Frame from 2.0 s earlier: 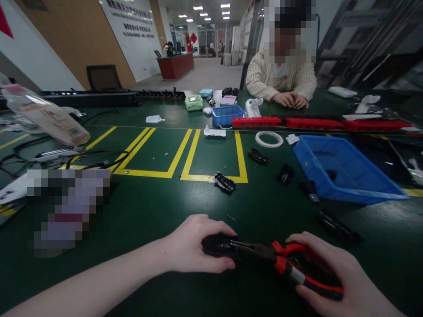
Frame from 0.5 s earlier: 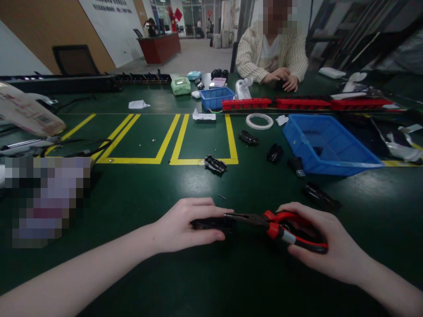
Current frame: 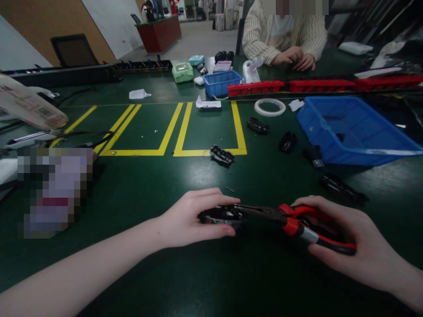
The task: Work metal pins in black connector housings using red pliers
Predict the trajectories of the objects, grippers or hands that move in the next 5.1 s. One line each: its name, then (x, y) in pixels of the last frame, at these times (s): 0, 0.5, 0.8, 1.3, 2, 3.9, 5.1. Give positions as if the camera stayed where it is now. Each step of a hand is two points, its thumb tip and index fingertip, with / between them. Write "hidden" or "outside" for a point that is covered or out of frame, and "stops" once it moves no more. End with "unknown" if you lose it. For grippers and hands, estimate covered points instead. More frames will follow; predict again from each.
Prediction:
red and black needle-nose pliers: (295, 222) (299, 222) (296, 222) (299, 222) (298, 221) (285, 220) (286, 223)

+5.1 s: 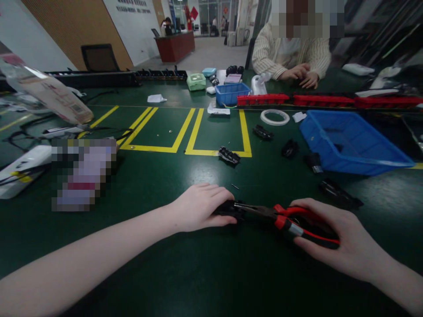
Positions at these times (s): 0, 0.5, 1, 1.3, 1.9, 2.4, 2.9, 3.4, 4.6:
red and black needle-nose pliers: (285, 219) (285, 219) (286, 219) (288, 222) (287, 221) (287, 218) (287, 217) (288, 215) (294, 211)
black connector housing: (226, 210) (227, 212) (224, 209) (225, 210) (225, 209) (225, 207) (227, 207) (226, 204) (227, 192)
left hand: (236, 222)/(232, 204) (235, 221)/(245, 201) (234, 220)/(241, 195) (233, 221)/(242, 200) (238, 222)/(234, 210) (236, 218)/(235, 209) (236, 216)/(237, 209) (236, 214)/(239, 205) (232, 193)/(237, 191)
right hand: (294, 231)/(289, 205) (293, 232)/(288, 207) (293, 233)/(287, 211) (296, 238)/(292, 210) (297, 237)/(293, 210) (293, 232)/(292, 206) (295, 228)/(290, 206) (297, 228)/(290, 204) (300, 224)/(296, 199)

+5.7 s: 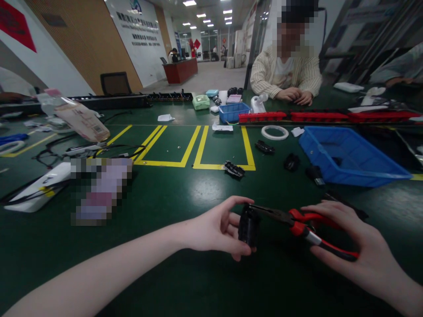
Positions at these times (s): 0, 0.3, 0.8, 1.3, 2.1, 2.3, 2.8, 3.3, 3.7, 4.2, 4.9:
black connector housing: (249, 226) (245, 218) (245, 220) (244, 227) stops
left hand: (247, 254)/(256, 202) (246, 245)/(252, 195) (246, 247)/(254, 197) (251, 260)/(253, 208) (251, 259)/(253, 208) (251, 258)/(254, 208) (250, 256)/(255, 207) (250, 258)/(254, 207) (250, 257)/(258, 206) (248, 257)/(261, 210) (250, 256)/(260, 210)

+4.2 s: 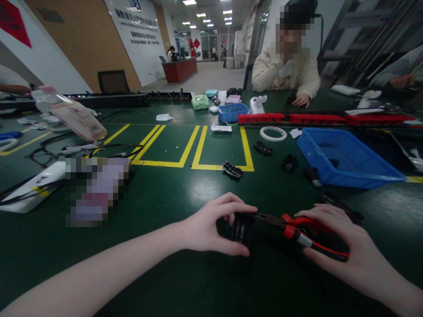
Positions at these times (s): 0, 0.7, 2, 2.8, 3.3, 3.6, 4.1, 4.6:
red and black needle-nose pliers: (293, 228) (294, 229) (286, 229) (301, 234) (298, 231) (299, 231) (297, 231) (296, 235)
black connector housing: (242, 229) (242, 229) (241, 226) (254, 240) (250, 232) (252, 234) (250, 237) (251, 239)
left hand: (246, 258)/(258, 212) (247, 258)/(257, 211) (247, 252)/(255, 211) (260, 274)/(263, 201) (255, 257)/(244, 183) (257, 264)/(256, 202) (255, 265)/(257, 203) (255, 268)/(262, 211)
right hand: (301, 243)/(297, 218) (302, 241)/(298, 217) (292, 249)/(287, 212) (303, 241)/(295, 221) (301, 238)/(296, 199) (304, 239)/(291, 210) (301, 240)/(292, 221) (301, 244)/(292, 226)

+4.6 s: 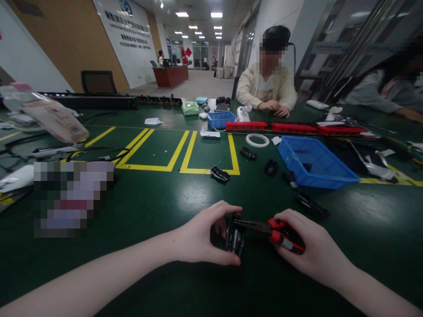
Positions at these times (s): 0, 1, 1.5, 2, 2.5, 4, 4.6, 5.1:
black connector housing: (235, 238) (231, 240) (234, 240) (234, 238) (235, 237) (233, 228) (239, 225) (228, 228)
left hand: (237, 265)/(245, 210) (236, 272)/(252, 219) (236, 271)/(250, 227) (239, 266)/(242, 218) (238, 265)/(235, 222) (236, 251)/(240, 215) (244, 250)/(238, 193) (243, 242)/(245, 206)
right hand: (280, 240)/(272, 224) (280, 236)/(277, 223) (277, 241)/(273, 225) (275, 241)/(272, 223) (276, 241)/(272, 223) (271, 239)/(268, 227) (277, 236)/(274, 222) (277, 239)/(274, 222)

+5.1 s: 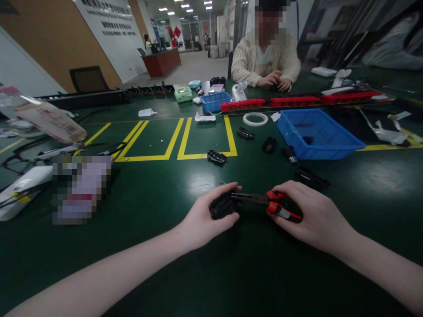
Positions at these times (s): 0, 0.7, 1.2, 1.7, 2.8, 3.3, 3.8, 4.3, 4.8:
red and black needle-nose pliers: (274, 203) (274, 211) (276, 212) (277, 211) (277, 216) (276, 218) (277, 216) (277, 214) (278, 208)
left hand: (239, 216)/(241, 184) (242, 221)/(244, 194) (240, 221)/(246, 198) (240, 221)/(245, 197) (236, 212)/(250, 209) (237, 215)/(247, 213) (236, 219)/(248, 210) (233, 218)/(250, 208) (231, 202)/(246, 197)
right hand: (276, 212)/(273, 197) (274, 219)/(271, 205) (277, 219)/(272, 205) (279, 219)/(272, 205) (279, 220)/(271, 205) (279, 222)/(271, 207) (279, 221)/(270, 206) (279, 220)/(271, 205) (281, 212)/(272, 192)

